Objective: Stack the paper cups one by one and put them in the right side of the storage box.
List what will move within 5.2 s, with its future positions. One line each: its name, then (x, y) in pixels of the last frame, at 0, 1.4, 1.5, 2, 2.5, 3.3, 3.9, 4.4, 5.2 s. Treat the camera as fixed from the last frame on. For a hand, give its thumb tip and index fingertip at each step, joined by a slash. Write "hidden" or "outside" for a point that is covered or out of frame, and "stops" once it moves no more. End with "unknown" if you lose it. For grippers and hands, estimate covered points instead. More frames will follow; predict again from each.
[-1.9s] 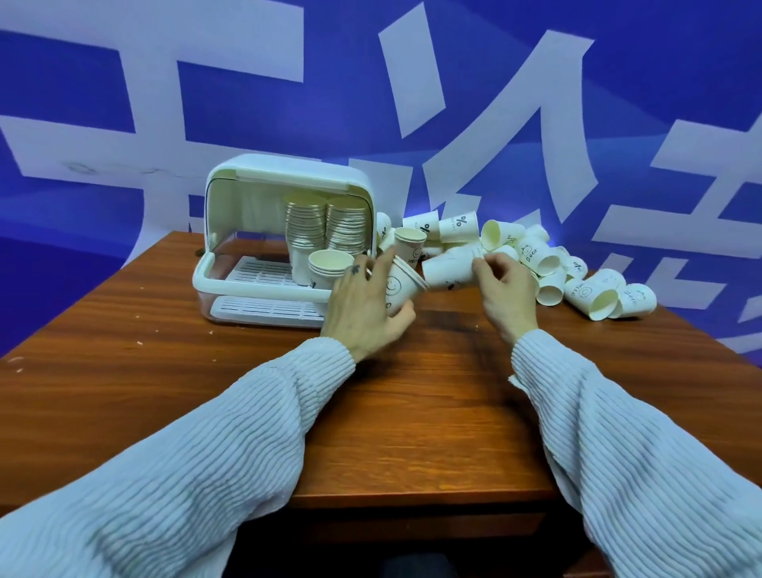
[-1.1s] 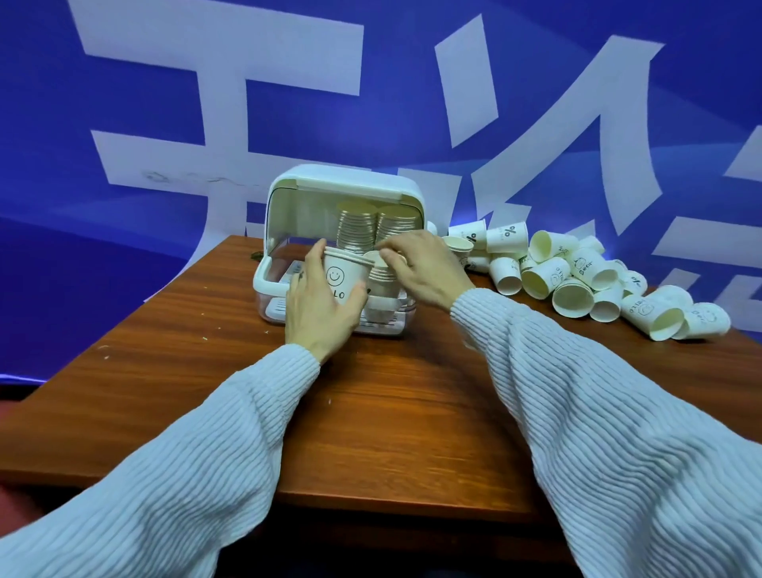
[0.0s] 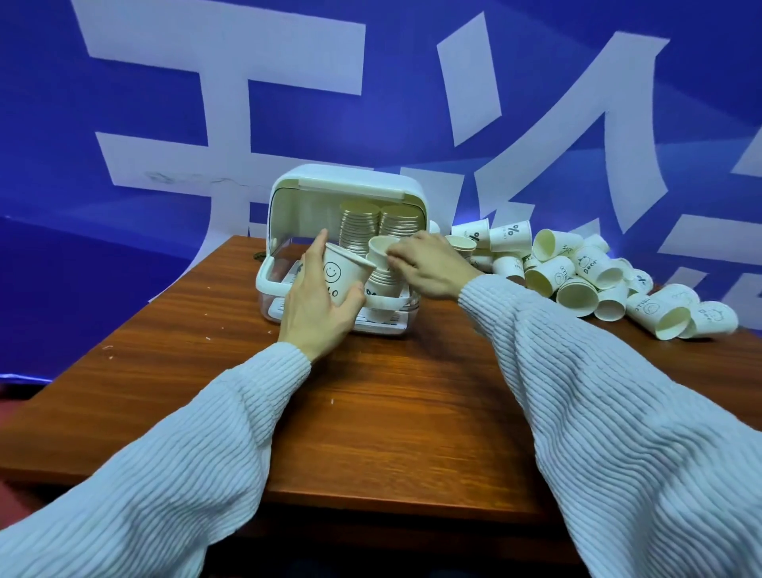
nested hello paper cups: (461, 248) (457, 256) (455, 255) (463, 305) (459, 321) (436, 299) (350, 250) (352, 255) (376, 215)
white paper cup: hidden hidden hidden hidden (493, 281) (509, 284) (406, 217) (392, 236) hidden
left hand: (358, 283)/(324, 231) (452, 314)/(453, 283) (447, 308)/(445, 276) (471, 323)/(457, 270) (466, 333)/(460, 286) (446, 291)/(426, 259) (359, 235)/(329, 213) (359, 238)/(330, 215) (396, 215)/(359, 193)
right hand: (389, 258)/(398, 270) (468, 258)/(467, 245) (463, 254)/(462, 235) (479, 296)/(473, 297) (507, 290)/(517, 271) (503, 297)/(537, 258) (396, 234)/(424, 197) (386, 250)/(401, 216) (394, 289)/(429, 245)

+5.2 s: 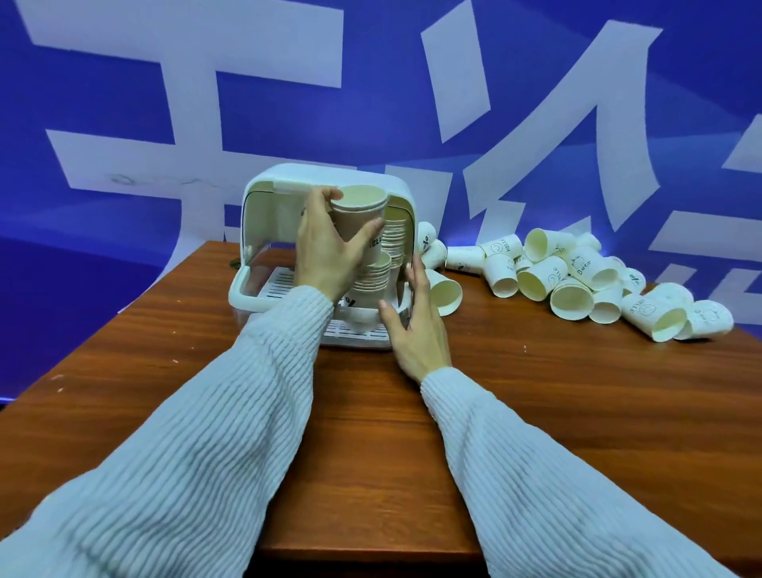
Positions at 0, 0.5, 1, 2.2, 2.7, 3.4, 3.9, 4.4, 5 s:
nested hello paper cups: (360, 222) (376, 231) hidden hidden hidden hidden hidden hidden hidden
paper cup with percent mark: (442, 292) (442, 292) (435, 291) (420, 297) (375, 269) (321, 243) (310, 243) (352, 216) hidden
paper cup with percent mark: (425, 236) (425, 236) (425, 236) (425, 236) (426, 238) (435, 199) (370, 248) hidden hidden
left hand: (382, 220)/(340, 196) (395, 241)/(359, 215) (390, 271)/(362, 239) (416, 327)/(398, 263) (388, 293)/(351, 245) (347, 249)/(296, 229) (334, 247)/(290, 233) (375, 234)/(328, 184) (381, 276)/(348, 228)
right hand: (382, 300)/(418, 252) (395, 295)/(425, 259) (443, 305)/(434, 291) (472, 279)/(457, 281) (419, 273)/(413, 251) (469, 200)/(481, 180) (395, 230)/(378, 223) (384, 244)/(366, 240) (443, 259)/(439, 248)

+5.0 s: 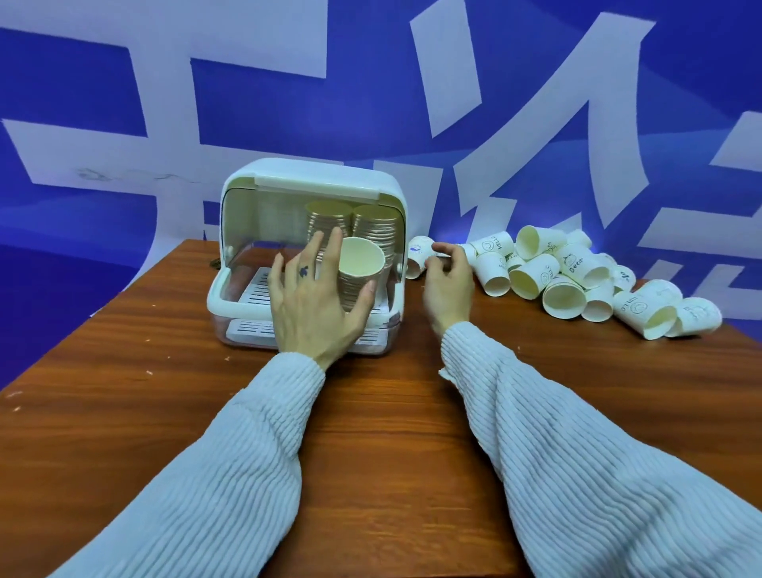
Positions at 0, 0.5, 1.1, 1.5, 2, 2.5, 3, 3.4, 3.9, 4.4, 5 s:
nested paper cups with round logo: (418, 256) (420, 254) (417, 255) (434, 266) (437, 307) (437, 316) (449, 318) (446, 317) (395, 286) (278, 257) (280, 261)
hello paper cup: (492, 273) (492, 273) (492, 273) (492, 273) (492, 273) (492, 273) (486, 271) (487, 284) (482, 270) (358, 202) (340, 227)
left hand: (370, 278)/(335, 228) (367, 278)/(329, 228) (363, 276)/(328, 230) (363, 278)/(334, 238) (458, 314)/(418, 264) (458, 314)/(416, 268) (467, 323)/(431, 269) (463, 320)/(422, 268) (418, 277)/(363, 237) (301, 247)/(236, 218) (302, 257)/(240, 225)
right hand: (435, 259)/(431, 247) (409, 272)/(421, 247) (406, 268)/(418, 258) (428, 284)/(459, 252) (442, 317)/(462, 279) (481, 298)/(490, 274) (477, 277)/(497, 260) (484, 300)/(512, 272) (463, 295)/(528, 245) (352, 233)/(376, 187) (344, 246)/(363, 218)

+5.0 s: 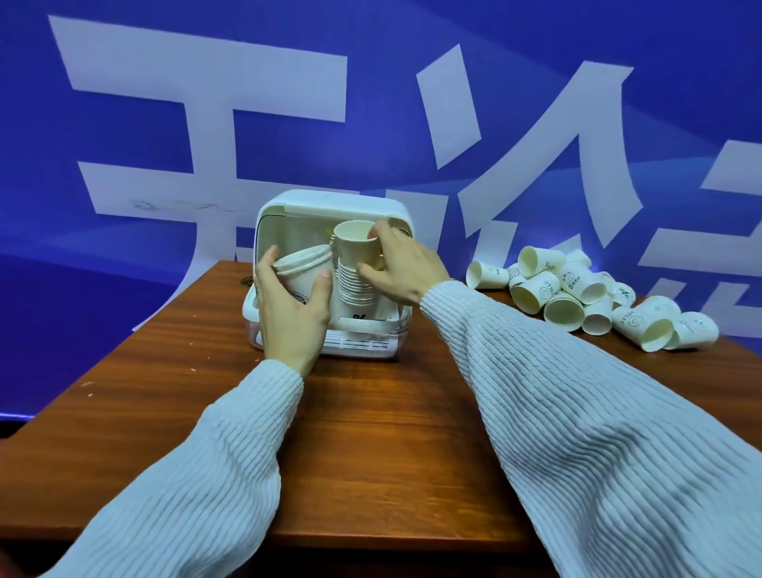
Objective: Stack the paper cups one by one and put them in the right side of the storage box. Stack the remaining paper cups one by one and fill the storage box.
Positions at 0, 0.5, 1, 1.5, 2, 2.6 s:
tall cup stack with percent mark: (357, 292) (357, 292) (366, 279) (312, 265) stops
nested paper cups with round logo: (306, 274) (322, 241) hidden hidden hidden hidden
left hand: (324, 270)/(275, 244) (339, 240)/(295, 210) (383, 273)/(352, 241) (328, 264)/(292, 238) (322, 256)/(281, 227) (418, 323)/(411, 294)
right hand: (359, 262)/(376, 239) (347, 290)/(378, 235) (363, 292)/(381, 237) (355, 305)/(379, 243) (355, 306)/(368, 252) (438, 301)/(438, 290)

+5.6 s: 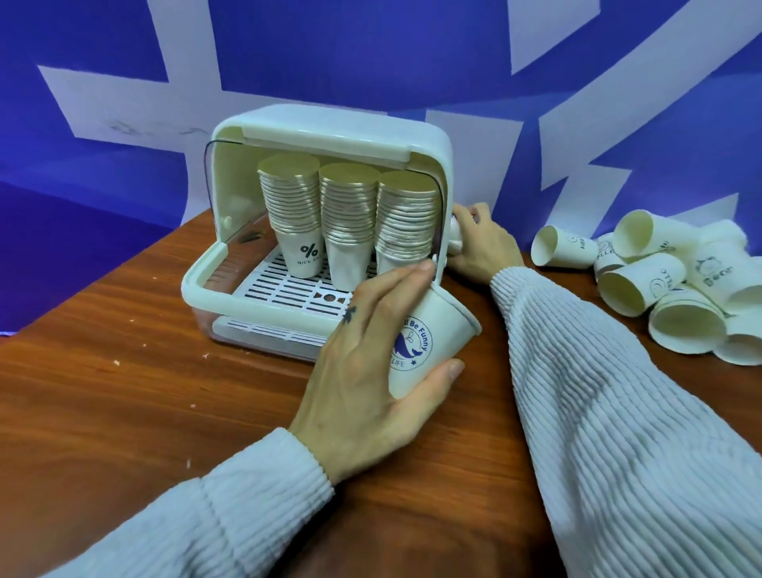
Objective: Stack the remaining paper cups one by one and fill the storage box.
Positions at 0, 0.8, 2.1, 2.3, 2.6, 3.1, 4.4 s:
paper cup with blue whale logo: (426, 337) (429, 351) (240, 256) (241, 235) (324, 224) hidden hidden
paper cup with round blue logo: hidden (562, 361) (340, 273) (344, 288) stops
paper cup with blue whale logo: hidden (472, 304) (472, 304) (472, 304) (472, 304) (472, 304) (578, 371)
left hand: (449, 357)/(420, 263) (459, 368)/(420, 275) (275, 269)/(208, 234) (281, 244)/(212, 201) (341, 232)/(326, 194) (393, 277)/(375, 237) (662, 419)/(579, 296)
right hand: (438, 256)/(446, 210) (534, 404)/(579, 280) (308, 287)/(346, 224) (323, 282)/(352, 208) (370, 277)/(392, 221) (472, 345)/(511, 307) (693, 343)/(690, 326)

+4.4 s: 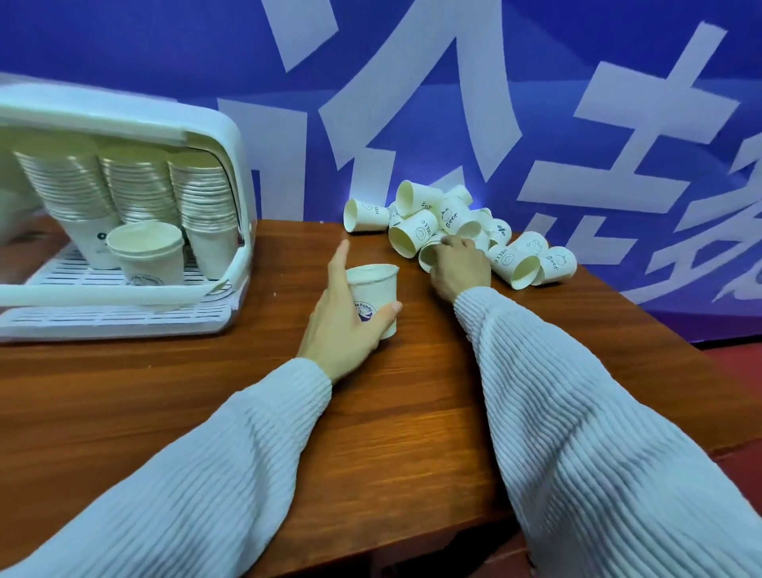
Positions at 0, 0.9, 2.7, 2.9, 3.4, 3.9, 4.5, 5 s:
paper cup with blue whale logo: (373, 299) (361, 278) (156, 190) (182, 231) hidden hidden hidden hidden
paper cup with Dote print: hidden hidden (442, 245) (442, 245) (442, 245) (442, 245) (413, 257) (396, 283)
left hand: (401, 305)/(344, 236) (386, 287)/(327, 224) (135, 196)/(105, 146) (160, 248)/(140, 206) (243, 237)/(234, 193) (381, 295)/(372, 257) (390, 298)/(379, 259) (394, 324)/(383, 257)
right hand: (440, 265)/(440, 256) (451, 252)/(453, 251) (176, 233)/(186, 260) (189, 226)/(189, 247) (284, 235)/(272, 229) (443, 258)/(449, 240) (450, 253)/(445, 251) (411, 289)/(403, 290)

